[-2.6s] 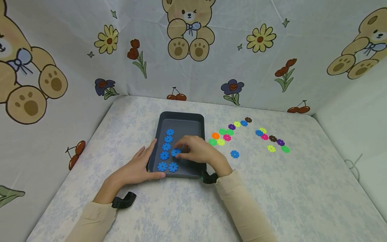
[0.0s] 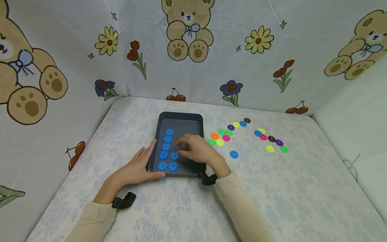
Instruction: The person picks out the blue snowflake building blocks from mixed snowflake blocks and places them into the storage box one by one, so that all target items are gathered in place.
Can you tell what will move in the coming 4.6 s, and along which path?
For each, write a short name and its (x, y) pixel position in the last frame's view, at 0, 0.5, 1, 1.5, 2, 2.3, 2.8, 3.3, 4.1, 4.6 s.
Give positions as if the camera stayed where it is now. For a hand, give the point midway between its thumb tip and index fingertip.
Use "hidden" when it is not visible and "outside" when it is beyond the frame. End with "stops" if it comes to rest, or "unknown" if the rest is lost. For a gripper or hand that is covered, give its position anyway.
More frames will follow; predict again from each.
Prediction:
right hand: (178, 151) (181, 142) (191, 143) (203, 145) (214, 147) (221, 147) (232, 151) (236, 153) stops

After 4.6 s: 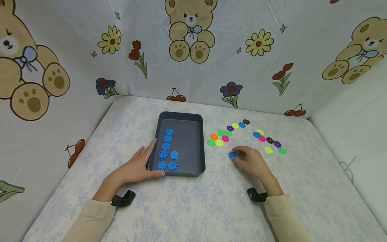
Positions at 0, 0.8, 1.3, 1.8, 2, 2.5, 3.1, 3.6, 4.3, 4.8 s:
blue snowflake block: (233, 155) (225, 146) (214, 142) (203, 139) (200, 138) (193, 138) (186, 137) (179, 138) (175, 143) (175, 146)
right hand: (235, 156) (228, 147) (215, 143) (205, 140) (202, 139) (195, 138) (187, 138) (181, 138) (176, 143) (175, 146)

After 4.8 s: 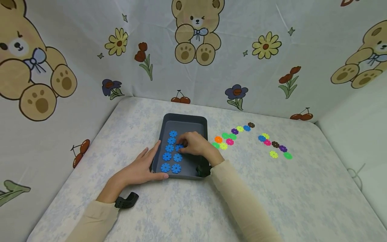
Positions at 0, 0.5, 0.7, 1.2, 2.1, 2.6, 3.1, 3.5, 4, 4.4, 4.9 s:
right hand: (179, 148) (179, 146) (180, 143) (186, 139) (212, 130) (230, 128) (245, 128) (253, 129) (262, 132) (265, 137) (265, 138)

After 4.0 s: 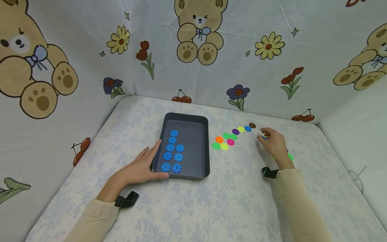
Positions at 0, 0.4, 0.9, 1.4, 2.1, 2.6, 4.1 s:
blue snowflake block: (264, 138) (263, 139) (263, 139) (263, 139) (255, 131) (243, 128) (209, 124)
right hand: (263, 133) (266, 138) (266, 139) (266, 138) (256, 131) (244, 129) (210, 125)

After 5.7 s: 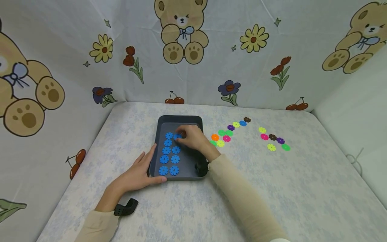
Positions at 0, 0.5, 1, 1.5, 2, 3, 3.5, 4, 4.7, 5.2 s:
right hand: (178, 137) (176, 141) (177, 141) (178, 134) (186, 128) (212, 121) (223, 119) (235, 119) (246, 122) (247, 124)

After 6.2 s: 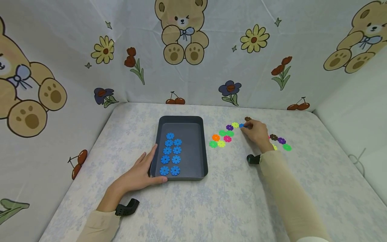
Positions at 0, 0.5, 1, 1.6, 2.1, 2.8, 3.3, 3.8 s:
blue snowflake block: (242, 126) (242, 125) (236, 119) (226, 114) (215, 114) (195, 118) (184, 122) (178, 129)
right hand: (247, 127) (246, 126) (241, 120) (230, 116) (219, 116) (198, 120) (187, 123) (182, 130)

